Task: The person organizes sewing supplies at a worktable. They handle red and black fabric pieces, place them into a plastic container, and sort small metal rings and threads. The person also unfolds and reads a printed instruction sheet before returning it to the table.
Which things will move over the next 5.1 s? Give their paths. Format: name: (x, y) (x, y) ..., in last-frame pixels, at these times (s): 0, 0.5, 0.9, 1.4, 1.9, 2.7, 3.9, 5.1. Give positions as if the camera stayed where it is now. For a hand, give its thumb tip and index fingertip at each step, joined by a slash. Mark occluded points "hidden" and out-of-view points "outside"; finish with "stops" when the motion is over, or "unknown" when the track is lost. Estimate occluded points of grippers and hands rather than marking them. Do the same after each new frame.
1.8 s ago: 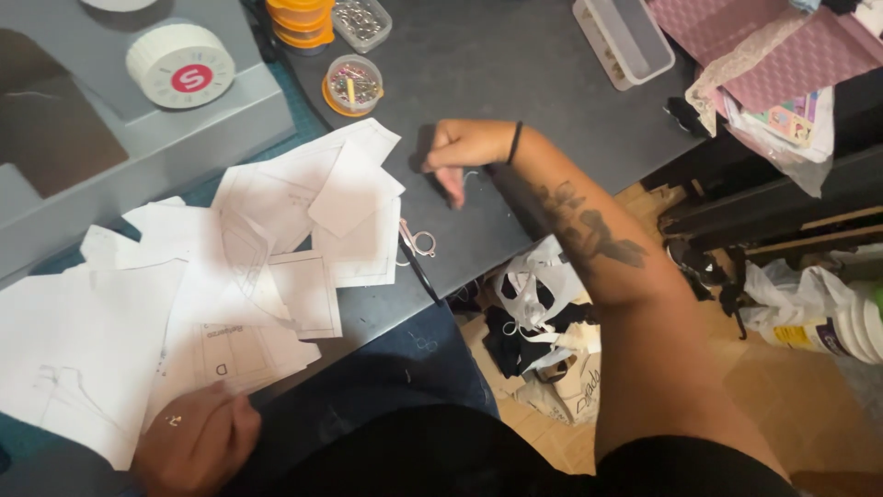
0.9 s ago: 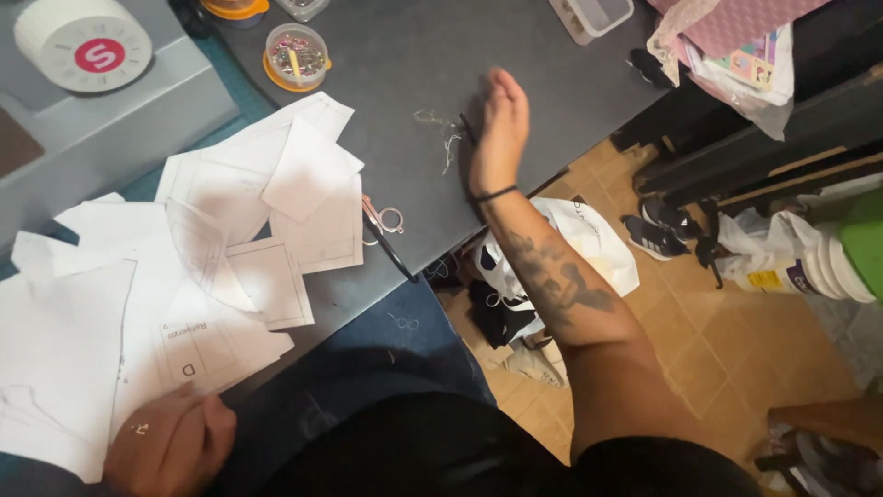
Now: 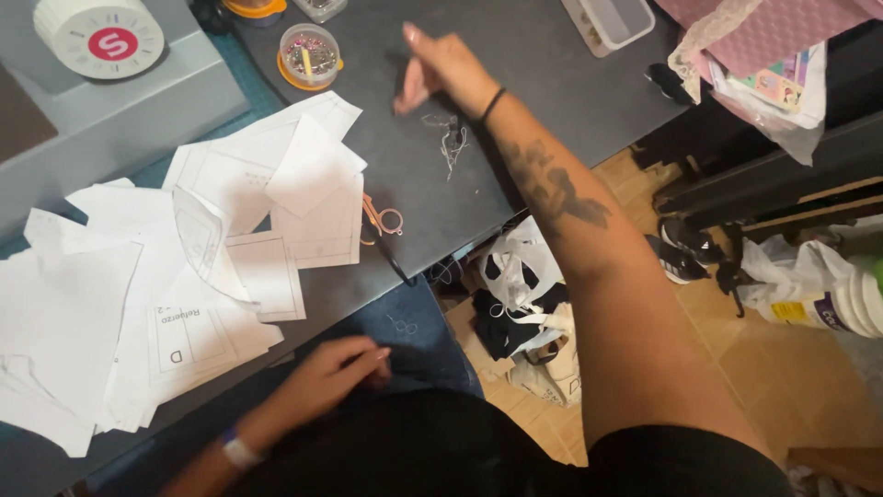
clump of loose threads with small black scrap: (451, 139) (462, 170) (455, 175) (458, 167) (458, 167) (458, 167) (458, 167) hidden
small translucent white plastic bag: (519, 266) (519, 266) (519, 266) (519, 266) (536, 245) (493, 264) (478, 279) (487, 280)
left hand: (388, 359)/(384, 382) (445, 332)/(447, 352) (460, 264)/(487, 296) (471, 286)/(470, 291) (515, 268)/(513, 266) (416, 271)/(423, 232) (411, 273)/(420, 232) (408, 279)/(416, 231)
right hand: (409, 28)/(407, 99) (477, 83)/(446, 137) (446, 89)/(425, 142) (554, 196)/(557, 165) (563, 234)/(564, 210) (562, 172)/(564, 154) (495, 206)/(484, 206) (452, 210)/(459, 258)

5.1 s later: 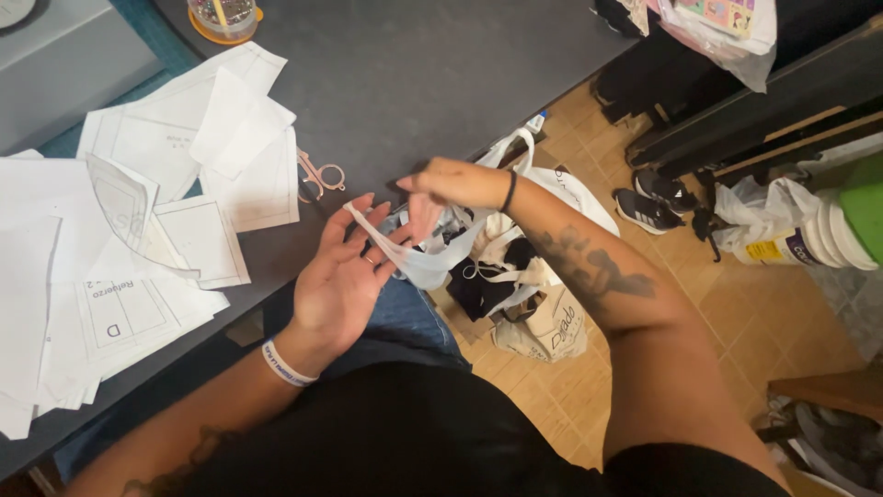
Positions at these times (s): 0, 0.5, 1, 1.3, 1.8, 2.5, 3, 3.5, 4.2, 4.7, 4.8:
small translucent white plastic bag: (437, 242) (438, 250) (487, 228) (488, 234) (512, 226) (529, 210) (483, 202) stops
black lace-trimmed fabric piece: (614, 15) (614, 15) (614, 15) (614, 15) (614, 15) (614, 15) (614, 15) (617, 9) (486, 165) (338, 227) (338, 226)
left hand: (357, 248)/(364, 199) (372, 253)/(378, 206) (439, 252)/(448, 231) (456, 243)/(451, 238) (501, 279)/(503, 248) (438, 278)/(455, 270) (319, 310)/(340, 313) (287, 331)/(307, 334) (343, 291)/(364, 266) (357, 213)/(377, 217) (353, 220)/(369, 236)
right hand: (398, 175)/(411, 223) (441, 169)/(424, 216) (517, 190)/(473, 174) (583, 219)/(556, 192) (577, 225)/(581, 207) (592, 199)/(595, 191) (570, 129)/(577, 112) (624, 40)/(625, 9) (527, 162)/(535, 158) (357, 241)/(375, 192) (378, 219)/(381, 195)

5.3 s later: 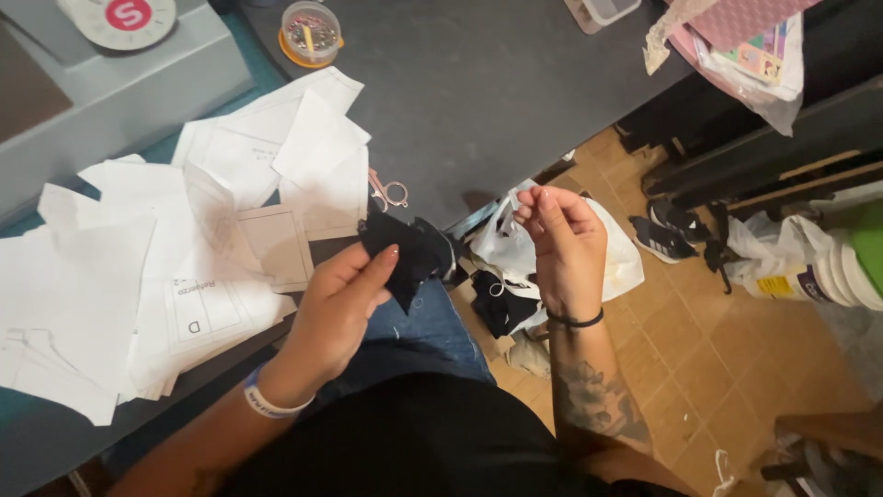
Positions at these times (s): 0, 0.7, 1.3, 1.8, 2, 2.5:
black lace-trimmed fabric piece: (408, 254) (405, 250) (343, 296) (367, 298) (435, 309) (606, 277)
left hand: (392, 252)/(406, 266) (384, 252)/(406, 240) (321, 303)/(351, 292) (348, 308)/(365, 304) (425, 327)/(411, 329) (405, 329)/(414, 333)
right hand: (544, 196)/(537, 192) (499, 228)/(491, 218) (501, 234)/(499, 239) (502, 237)/(499, 225) (462, 296)/(425, 260) (609, 266)/(605, 257)

